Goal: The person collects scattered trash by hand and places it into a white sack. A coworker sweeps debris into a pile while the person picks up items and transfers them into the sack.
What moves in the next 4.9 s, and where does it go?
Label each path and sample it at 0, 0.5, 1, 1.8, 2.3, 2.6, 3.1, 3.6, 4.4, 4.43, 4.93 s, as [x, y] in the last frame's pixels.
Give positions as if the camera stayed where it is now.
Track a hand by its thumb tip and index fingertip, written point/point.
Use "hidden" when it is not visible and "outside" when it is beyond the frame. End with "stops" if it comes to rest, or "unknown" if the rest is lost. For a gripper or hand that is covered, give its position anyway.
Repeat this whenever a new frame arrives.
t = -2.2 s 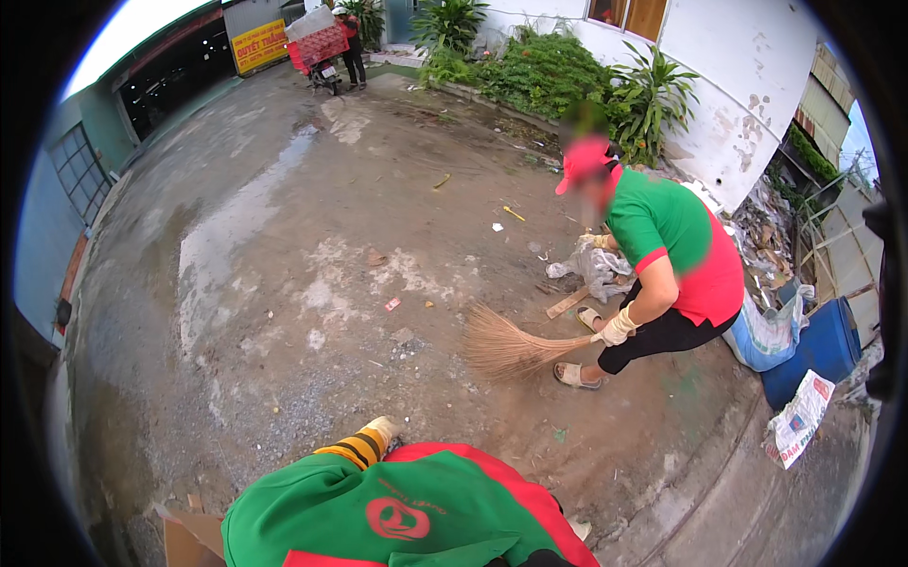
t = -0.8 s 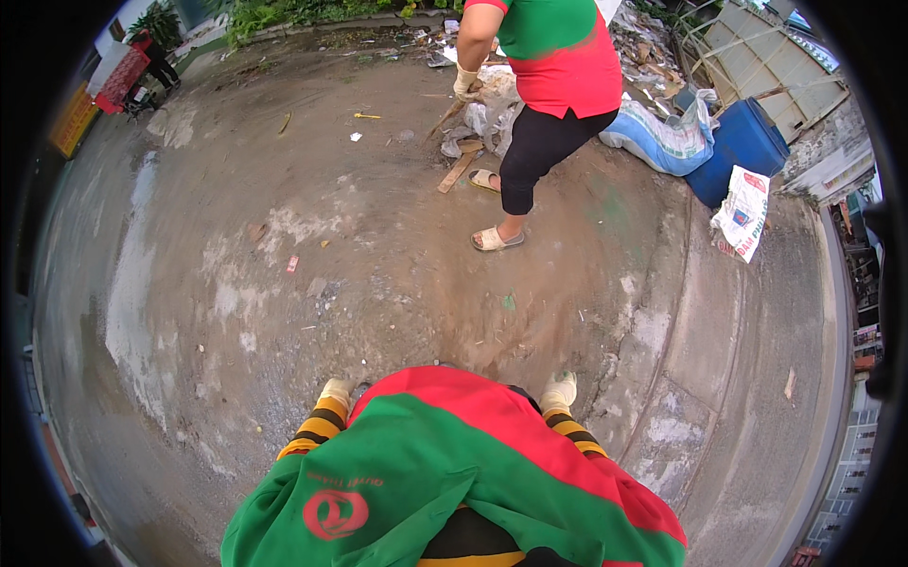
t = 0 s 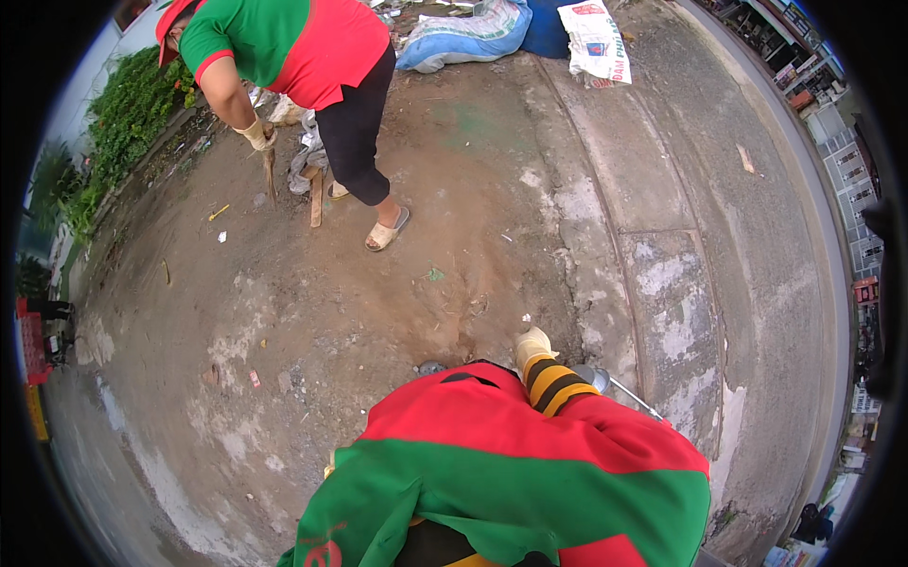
left hand: [352, 450]/[344, 457] [343, 382]/[342, 393] [394, 291]/[382, 298] [535, 146]/[521, 150] [507, 135]/[499, 147] [506, 103]/[498, 112] [502, 53]/[495, 62] [510, 25]/[502, 33] [533, 55]/[533, 65] [530, 52]/[530, 62] [522, 38]/[520, 48]
right hand: [518, 334]/[531, 333] [558, 341]/[569, 341] [586, 243]/[590, 245] [632, 265]/[635, 270] [636, 109]/[638, 112] [609, 104]/[613, 109] [596, 57]/[601, 62] [570, 13]/[568, 10] [577, 22]/[575, 22] [577, 21]/[575, 21] [565, 10]/[562, 6]

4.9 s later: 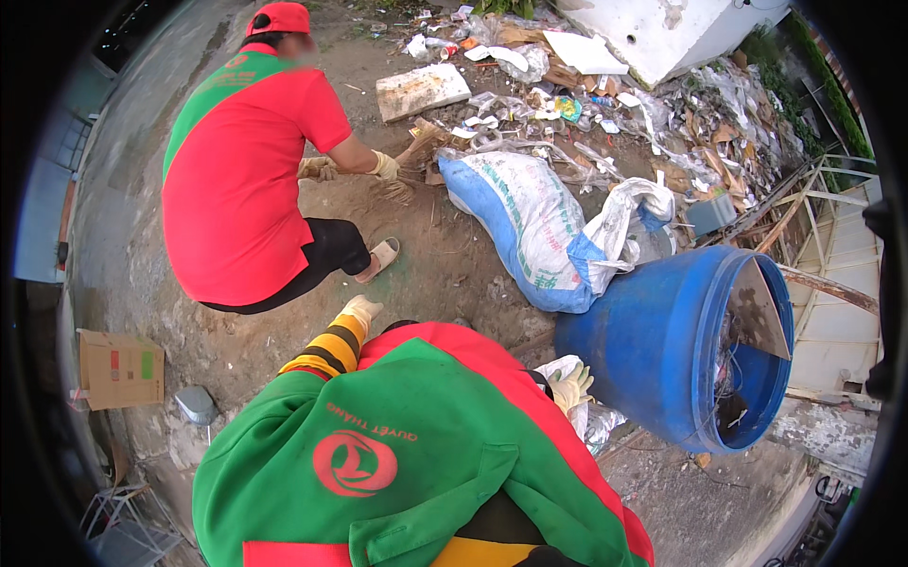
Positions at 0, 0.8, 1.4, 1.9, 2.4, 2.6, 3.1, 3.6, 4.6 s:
left hand: [381, 306]/[367, 307] [330, 364]/[328, 361] [319, 394]/[319, 396] [315, 387]/[315, 393] [312, 376]/[309, 379] [342, 349]/[337, 351] [415, 303]/[409, 303] [460, 271]/[457, 271] [394, 298]/[382, 298]
right hand: [560, 373]/[582, 365] [532, 363]/[549, 347] [496, 340]/[512, 325] [600, 367]/[636, 367] [694, 364]/[725, 362] [692, 363]/[716, 358] [696, 353]/[701, 362] [700, 346]/[699, 366] [708, 315]/[716, 316]

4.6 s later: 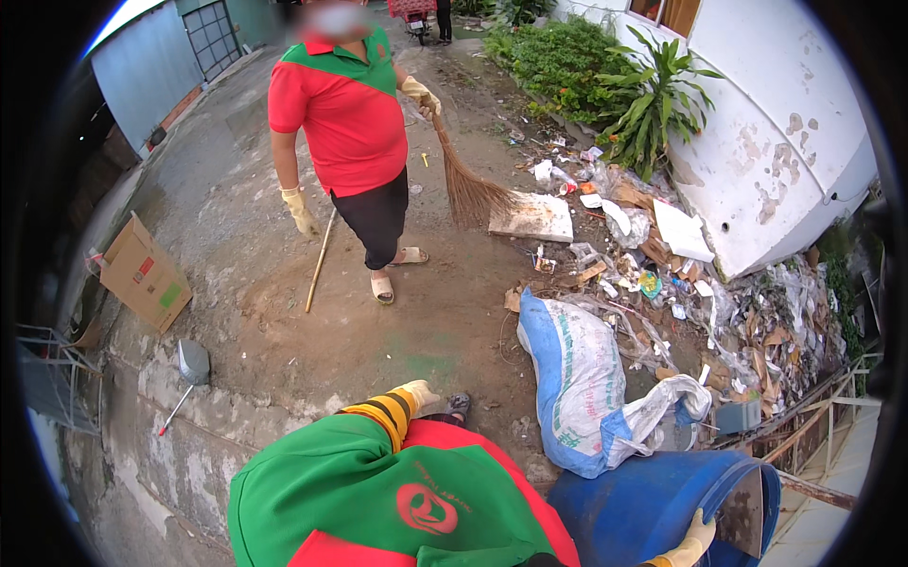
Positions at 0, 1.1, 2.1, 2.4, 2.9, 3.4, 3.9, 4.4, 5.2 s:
white printed woven sack: [515, 556] [515, 556] [564, 493] [574, 430] [527, 292] [461, 266] [457, 279] [491, 238] [488, 280]
left hand: [438, 399]/[426, 393] [544, 454]/[559, 432] [372, 398]/[364, 402] [381, 380]/[373, 379] [374, 312]/[367, 306] [456, 222]/[446, 245] [461, 260]/[464, 258] [479, 247]/[482, 241] [421, 262]/[429, 264]
right hand: [701, 509]/[708, 512] outside [591, 488]/[594, 487] [595, 423]/[598, 421] [475, 306]/[482, 301] [452, 310]/[456, 298] [479, 325]/[479, 305] [550, 296]/[569, 313] [553, 336]/[549, 330]

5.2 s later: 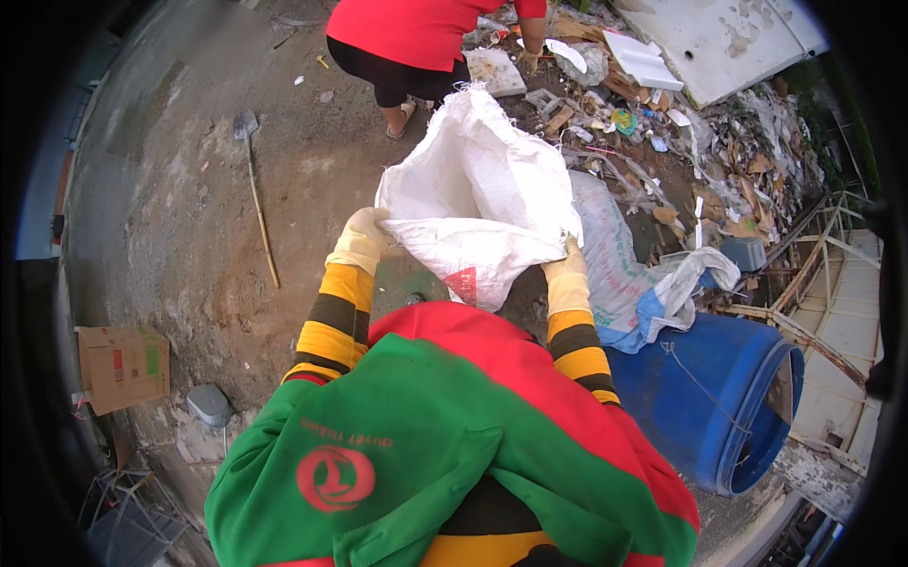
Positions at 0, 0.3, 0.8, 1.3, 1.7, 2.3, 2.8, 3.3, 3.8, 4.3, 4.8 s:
white printed woven sack: [480, 198] [478, 215] [473, 221] [422, 237] [435, 208] [459, 218] [450, 202] [421, 198] [413, 208] [432, 198] [459, 207]
left hand: [390, 213]/[398, 208] [382, 215]/[397, 202] [394, 189]/[416, 181] [311, 171]/[261, 167] [386, 229]/[326, 240] [389, 203]/[402, 195] [403, 187]/[399, 166] [370, 191]/[368, 176] [367, 209]/[349, 186] [379, 190]/[365, 159] [408, 178]/[402, 165]
right hand: [571, 237]/[562, 228] [567, 265]/[564, 259] [526, 148]/[551, 105] [503, 166]/[496, 171] [512, 188]/[496, 179] [556, 228]/[540, 224] [701, 249]/[720, 269] [746, 412]/[745, 423] [680, 428]/[668, 452] [741, 479]/[745, 472] [755, 457]/[749, 455]

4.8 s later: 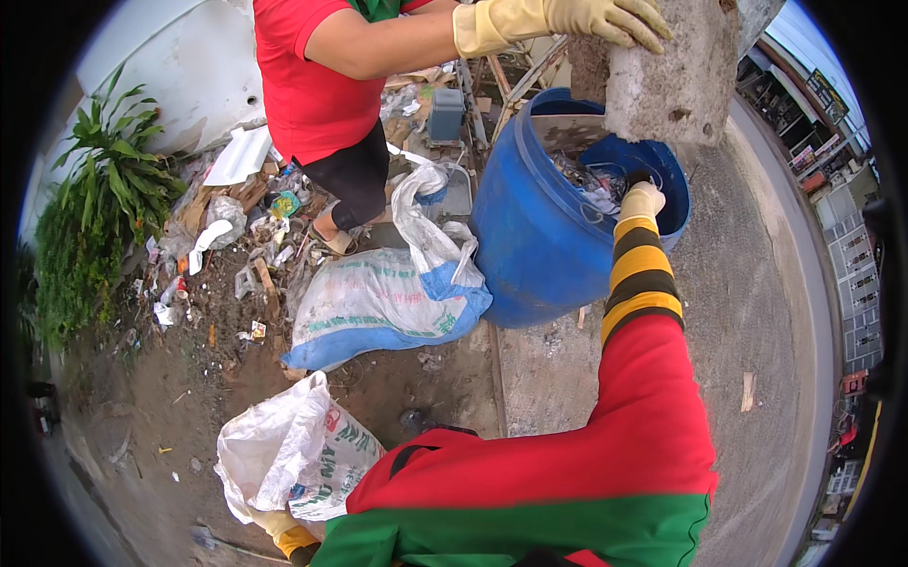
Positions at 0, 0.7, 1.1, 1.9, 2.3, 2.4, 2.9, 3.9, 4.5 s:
white printed woven sack: [291, 454] [301, 416] [309, 400] [323, 384] [326, 387] [327, 385] [326, 388] [317, 412] [328, 411]
dirty styrofoam slab: [660, 71] [660, 71] [660, 71] [660, 71] [660, 71] [660, 71] [660, 71] [653, 149] [643, 160]
left hand: [256, 492]/[247, 485] [261, 446]/[237, 435] [257, 418]/[245, 405] [254, 402]/[264, 389] [280, 404]/[270, 387] [276, 401]/[272, 386] [279, 407]/[274, 391] [273, 444]/[276, 432] [284, 448]/[296, 428]
right hand: [653, 182]/[648, 187] [650, 229]/[673, 213] [600, 318]/[620, 307] [560, 360]/[571, 355] [532, 381]/[545, 386] [522, 387]/[534, 385] [511, 380]/[521, 357] [665, 166]/[681, 165] [707, 169]/[716, 164]

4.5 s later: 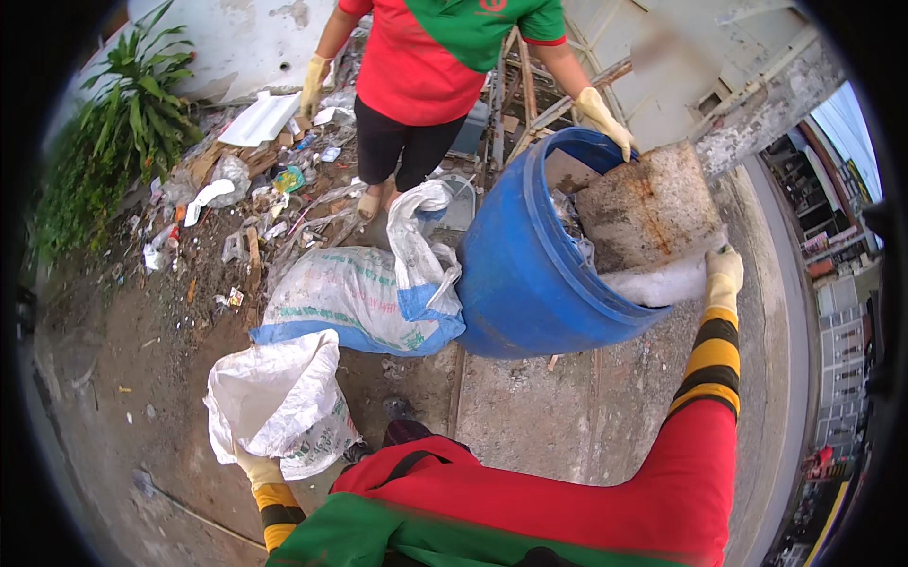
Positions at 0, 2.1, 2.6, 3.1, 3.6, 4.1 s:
white printed woven sack: [281, 404] [245, 448] [226, 487] [196, 520] [162, 503] [125, 433]
dirty styrofoam slab: [650, 227] [641, 208] stops
left hand: [233, 430]/[248, 412] [201, 496]/[203, 482] [212, 558]/[206, 544] outside [128, 518]/[136, 520] [89, 454]/[102, 463]
right hand: [712, 252]/[723, 248] [546, 241]/[585, 234] [315, 283]/[309, 264] [365, 369]/[373, 365] [298, 341]/[306, 337] [239, 288]/[246, 283]

